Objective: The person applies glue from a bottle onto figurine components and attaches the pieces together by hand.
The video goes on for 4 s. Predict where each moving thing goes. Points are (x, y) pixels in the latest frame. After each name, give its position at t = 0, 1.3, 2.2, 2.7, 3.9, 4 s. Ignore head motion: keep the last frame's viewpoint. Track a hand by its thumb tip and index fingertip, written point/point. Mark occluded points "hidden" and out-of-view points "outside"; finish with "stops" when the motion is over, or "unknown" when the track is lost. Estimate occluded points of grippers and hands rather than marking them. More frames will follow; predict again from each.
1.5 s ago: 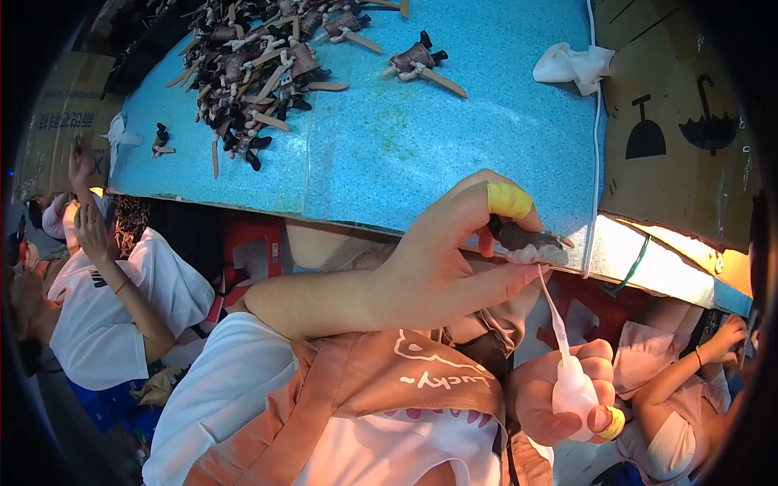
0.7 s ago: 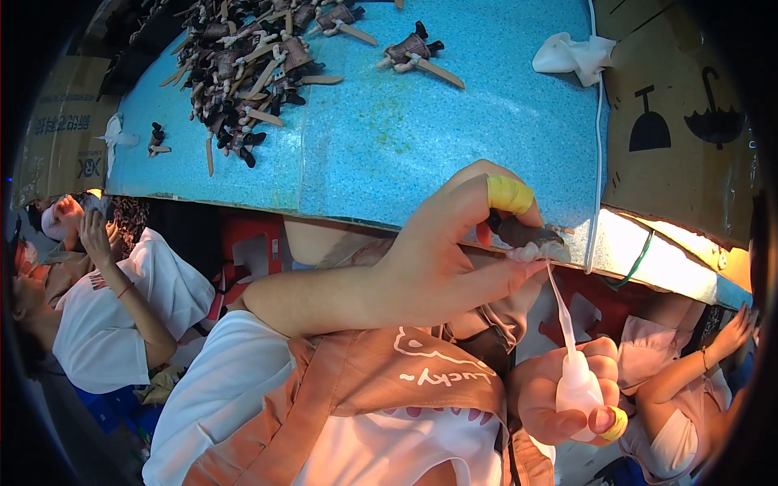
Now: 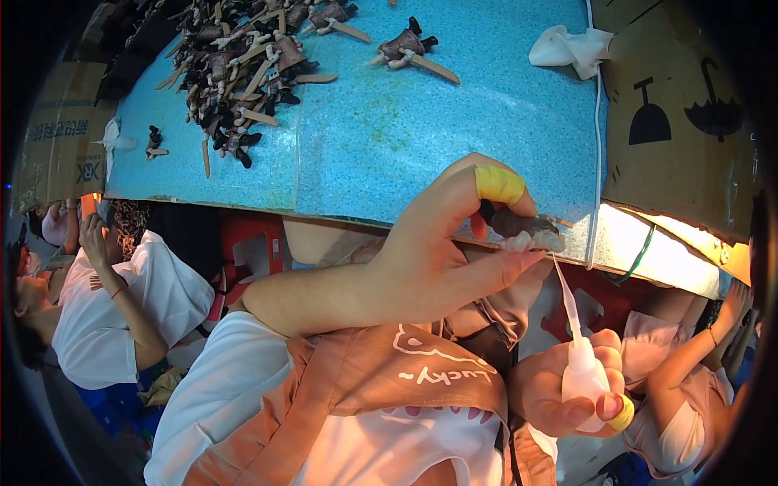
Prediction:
white glue bottle with long nozzle: (583, 374) (569, 172) (562, 149) stops
brown figurine with sword: (520, 227) (464, 186) (496, 236) (530, 268) (536, 277) (535, 278)
small beige figurine piece: hidden hidden hidden (592, 273) (539, 298) (539, 295)
left hand: (520, 259)/(521, 213) (476, 222)/(463, 163) (493, 267)/(495, 211) (527, 300)/(534, 257) (518, 302)/(544, 254) (515, 301)/(543, 254)
right hand: (594, 413)/(595, 388) (540, 187)/(573, 159) (665, 185)/(674, 182) (580, 278)/(607, 265) (534, 296)/(556, 291) (538, 301)/(560, 290)

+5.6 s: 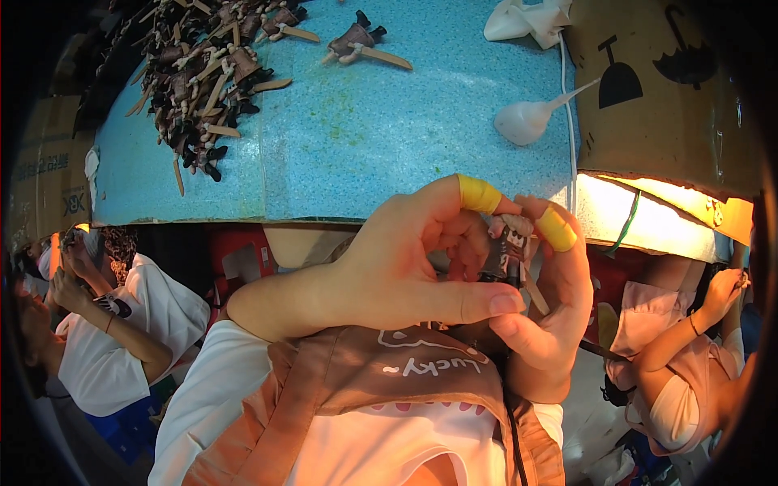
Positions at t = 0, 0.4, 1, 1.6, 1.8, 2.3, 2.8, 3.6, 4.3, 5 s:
white glue bottle with long nozzle: (524, 123) (524, 123) (524, 123) (524, 123) (524, 123) (524, 123) (524, 123) (527, 141) (544, 172) (577, 272)
brown figurine with sword: (507, 254) (508, 256) (507, 257) (504, 249) (490, 252) (473, 231) hidden hidden hidden hidden
brown figurine with sword: (355, 41) (355, 41) (355, 41) (355, 41) (355, 41) (355, 41) (355, 41) (355, 41) (368, 69) (482, 222)
small beige figurine piece: (515, 225) (514, 229) (516, 232) (506, 246) (487, 246) (469, 228) hidden hidden hidden hidden
left hand: (497, 310)/(508, 213) (500, 322)/(506, 210) (494, 330)/(506, 212) (498, 274)/(524, 178) (491, 270)/(522, 187) (469, 244)/(505, 177) outside outside (368, 103)/(387, 65) (495, 189)/(513, 192)
right hand: (494, 319)/(535, 213) (480, 321)/(534, 220) (495, 334)/(532, 223) (504, 261)/(529, 232) (498, 266)/(511, 243) (485, 267)/(511, 226) (493, 175)/(520, 129) (501, 176)/(516, 149) (516, 192)/(535, 179) (575, 303)/(582, 217)

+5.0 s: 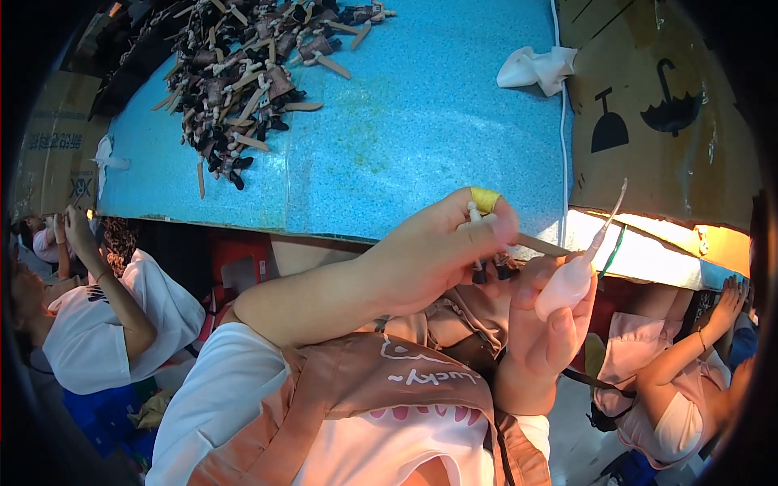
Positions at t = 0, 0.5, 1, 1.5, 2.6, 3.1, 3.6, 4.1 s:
white glue bottle with long nozzle: (566, 287) (568, 358) (537, 369) (536, 361) (548, 356) (538, 357) (547, 353) (537, 174)
brown figurine with sword: (489, 245) (486, 236) (481, 236) (483, 237) (479, 232) (480, 232) (471, 224) (443, 198)
left hand: (499, 218)/(514, 223) (493, 272)/(509, 220) (493, 261)/(509, 223) (495, 263)/(512, 224) (488, 255)/(506, 217) (488, 258)/(505, 217) (481, 251)/(495, 207) (440, 222)/(432, 159)
right hand: (565, 317)/(572, 245) (556, 397)/(586, 365) (536, 401)/(562, 382) (537, 394)/(560, 375) (551, 394)/(572, 368) (537, 388)/(561, 369) (553, 380)/(576, 363) (510, 190)/(544, 173)

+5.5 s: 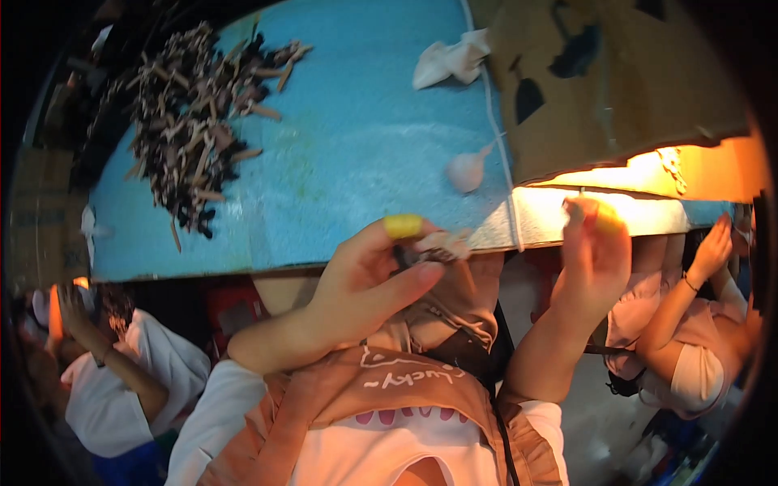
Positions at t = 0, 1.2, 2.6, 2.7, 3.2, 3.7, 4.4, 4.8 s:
brown figurine with sword: (432, 250) (444, 282) (448, 261) (455, 266) (453, 275) (459, 275) (456, 283) (459, 284)
small beige figurine piece: (570, 207) (455, 295) (451, 240) (455, 242) (454, 253) (461, 250) (458, 258) (462, 260)
left hand: (431, 270)/(439, 228) (434, 300)/(449, 256) (446, 306)/(452, 224) (447, 318)/(457, 231) (450, 325)/(456, 240) (449, 336)/(458, 236) (459, 339)/(446, 254) (458, 340)/(449, 254)
right hand: (559, 215)/(577, 204) (461, 293)/(470, 277) (442, 307)/(474, 239) (460, 315)/(480, 231) (458, 326)/(477, 242) (465, 338)/(488, 231) (459, 347)/(471, 237) (460, 354)/(476, 240)

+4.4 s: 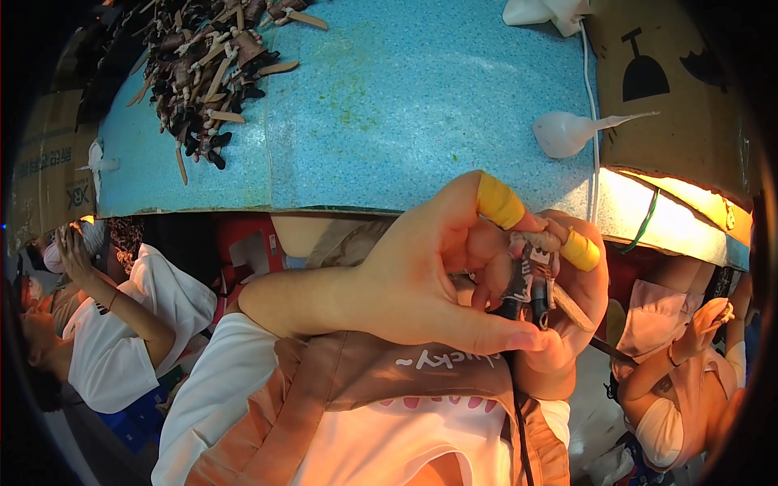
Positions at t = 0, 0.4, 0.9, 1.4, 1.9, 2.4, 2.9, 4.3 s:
brown figurine with sword: (534, 271) (537, 273) (538, 272) (538, 275) (535, 278) (538, 275) (510, 257) (521, 265)
small beige figurine piece: (542, 241) (545, 244) (547, 243) (548, 246) (546, 249) (560, 250) (506, 252) (525, 280)
left hand: (526, 343)/(525, 230) (524, 344)/(529, 230) (524, 349)/(530, 233) (521, 353)/(533, 237) (519, 351)/(532, 237) (504, 333)/(542, 214) (516, 293)/(535, 176) (520, 275)/(554, 195)
right hand: (522, 352)/(554, 215) (519, 357)/(561, 221) (514, 352)/(566, 222) (523, 354)/(569, 223) (529, 351)/(567, 225) (528, 363)/(581, 214) (508, 269)/(536, 247) (504, 314)/(546, 243)

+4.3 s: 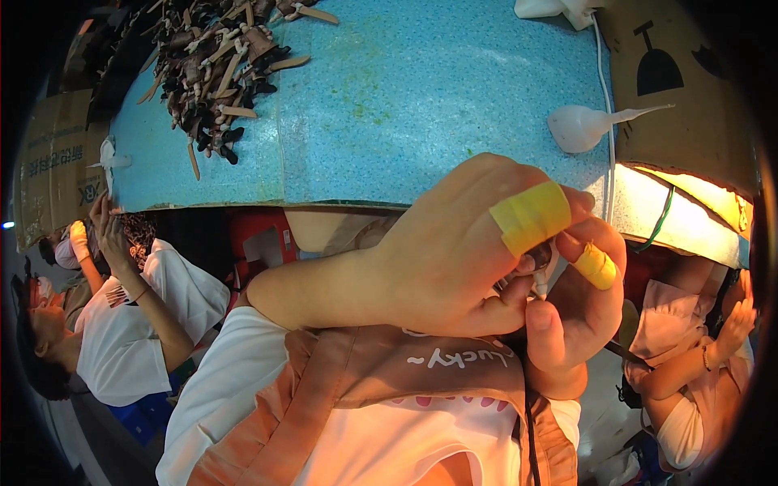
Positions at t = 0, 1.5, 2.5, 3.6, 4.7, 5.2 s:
white glue bottle with long nozzle: (579, 128) (579, 128) (583, 124) (583, 151) (604, 222) (594, 225)
small beige figurine piece: (542, 277) (548, 250) hidden hidden hidden hidden
brown figurine with sword: hidden hidden hidden (348, 58) (348, 58) (382, 35)
pile of brown figurines: (216, 58) (216, 58) (193, 34) (239, 8) outside outside
left hand: (537, 272)/(572, 189) (522, 333)/(525, 286) (239, 113)/(185, 65) (247, 35)/(216, 7) (271, 49)/(254, 38) (369, 44)/outside
right hand: (520, 311)/(564, 239) (556, 272)/(569, 247) (523, 156)/(547, 109) (572, 151)/(630, 127) (584, 221)/(627, 184) (579, 233)/(611, 190)

